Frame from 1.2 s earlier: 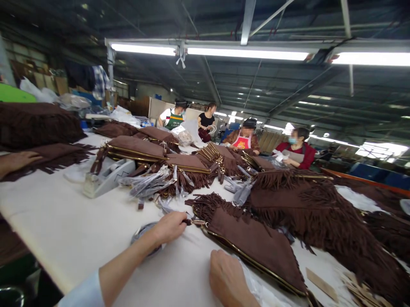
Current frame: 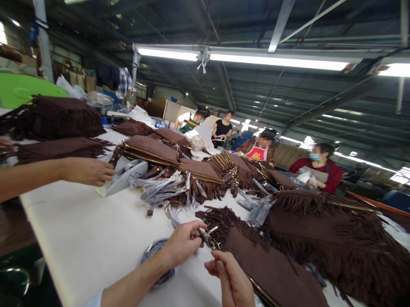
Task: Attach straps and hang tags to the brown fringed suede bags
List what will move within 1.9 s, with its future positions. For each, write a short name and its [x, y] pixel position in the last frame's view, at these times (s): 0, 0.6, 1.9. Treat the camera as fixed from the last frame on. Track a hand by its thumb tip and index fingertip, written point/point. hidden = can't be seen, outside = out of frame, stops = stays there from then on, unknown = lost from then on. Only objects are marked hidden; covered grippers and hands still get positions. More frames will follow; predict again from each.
coiled strap wrapped in plastic: [157, 261] [160, 262] [190, 285]
brown fringed suede bag: [266, 265] [274, 277] [255, 266]
left hand: [199, 243]/[207, 232] [210, 252]/[216, 262] [233, 227]/[231, 231]
right hand: [222, 265]/[211, 258] [232, 265]/[218, 264] [258, 264]/[251, 279]

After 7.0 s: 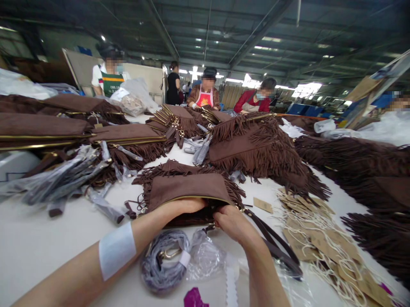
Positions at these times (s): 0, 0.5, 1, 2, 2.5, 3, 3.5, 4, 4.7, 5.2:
coiled strap wrapped in plastic: [165, 260] [165, 260] [165, 260] [165, 260] [165, 260] [165, 260] [165, 260] [165, 260] [163, 246] [160, 225]
brown fringed suede bag: [190, 193] [189, 192] [187, 192] [176, 189] [177, 188] [177, 188] [176, 188] [177, 188] [180, 201] [179, 203]
right hand: [218, 215]/[214, 227] [217, 213]/[213, 222] [211, 211]/[210, 216] [211, 199]/[212, 201] [208, 198]/[209, 201] [208, 199]/[209, 202] [203, 197]/[205, 204] [202, 197]/[204, 204] [186, 254]/[176, 255] [183, 225]/[179, 221]

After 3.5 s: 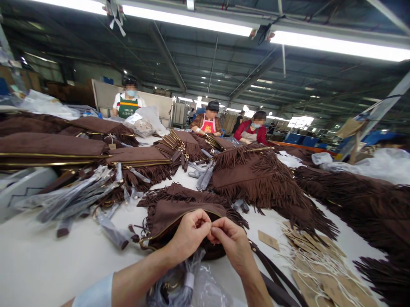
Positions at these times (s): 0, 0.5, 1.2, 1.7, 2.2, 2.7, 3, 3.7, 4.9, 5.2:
coiled strap wrapped in plastic: [173, 287] [173, 287] [169, 281] [172, 253] hidden hidden hidden hidden hidden hidden
brown fringed suede bag: [187, 216] [187, 215] [189, 230] [190, 232] [167, 234] [167, 233] [170, 230] hidden [161, 231] [161, 231]
kraft paper hang tag with string: hidden hidden hidden hidden hidden hidden hidden hidden [273, 233] [234, 263]
left hand: [210, 227]/[209, 229] [206, 228]/[207, 232] [165, 254]/[171, 237] [168, 219]/[172, 224] [125, 247]/[136, 236] [126, 268]/[126, 266] [126, 270]/[129, 270] unknown
right hand: [211, 227]/[212, 234] [210, 227]/[210, 235] [189, 294]/[179, 294] [190, 257]/[185, 252] [200, 247]/[197, 250] [128, 287]/[133, 279] [118, 285]/[123, 262] [251, 231]/[255, 230] [266, 232]/[264, 230] [259, 241]/[264, 221]

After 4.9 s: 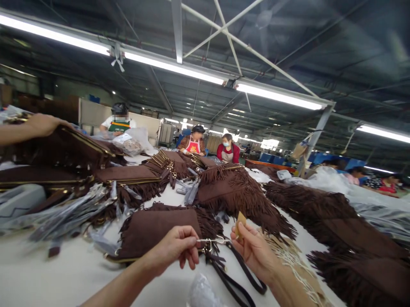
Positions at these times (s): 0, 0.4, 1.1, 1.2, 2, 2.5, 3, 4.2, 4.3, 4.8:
brown fringed suede bag: [161, 232] [161, 232] [162, 231] [164, 227] [161, 229] [158, 227] [157, 227] [152, 229] [153, 228] [158, 233]
kraft paper hang tag with string: [240, 224] [216, 250] [237, 282] [236, 284] [221, 263] [213, 248] [212, 248] [210, 249] [209, 249] [214, 255]
left hand: [202, 240]/[198, 245] [196, 242]/[194, 252] [194, 239]/[199, 245] [190, 234]/[196, 240] [196, 221]/[192, 220] [193, 223]/[189, 219] [192, 224]/[188, 220] [189, 230]/[189, 225] [188, 235]/[190, 229] [202, 242]/[203, 247]
right hand: [236, 224]/[237, 226] [233, 232]/[237, 221] [231, 238]/[234, 246] [229, 239]/[232, 246] [207, 225]/[208, 232] [205, 224]/[205, 231] [204, 229]/[204, 236] [195, 228]/[195, 234] [194, 223]/[199, 232] [197, 227]/[202, 237]

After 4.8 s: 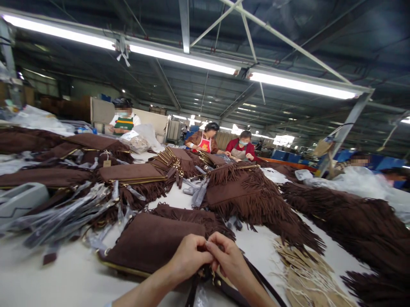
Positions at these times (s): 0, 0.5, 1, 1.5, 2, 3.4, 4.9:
brown fringed suede bag: [159, 244] [161, 244] [161, 244] [161, 244] [161, 244] [161, 244] [179, 191]
kraft paper hang tag with string: [225, 276] [232, 281] [230, 280] [229, 280] [225, 283] [216, 260] hidden
left hand: [210, 258]/[212, 263] [206, 240]/[202, 245] [209, 253]/[206, 251] [205, 254]/[204, 259] [204, 244]/[201, 242] [210, 263]/[212, 252] [169, 184]/[167, 180]
right hand: [205, 240]/[210, 251] [211, 245]/[210, 254] [208, 251]/[210, 258] [210, 250]/[214, 259] [223, 270]/[221, 270] [211, 252]/[205, 248] unknown

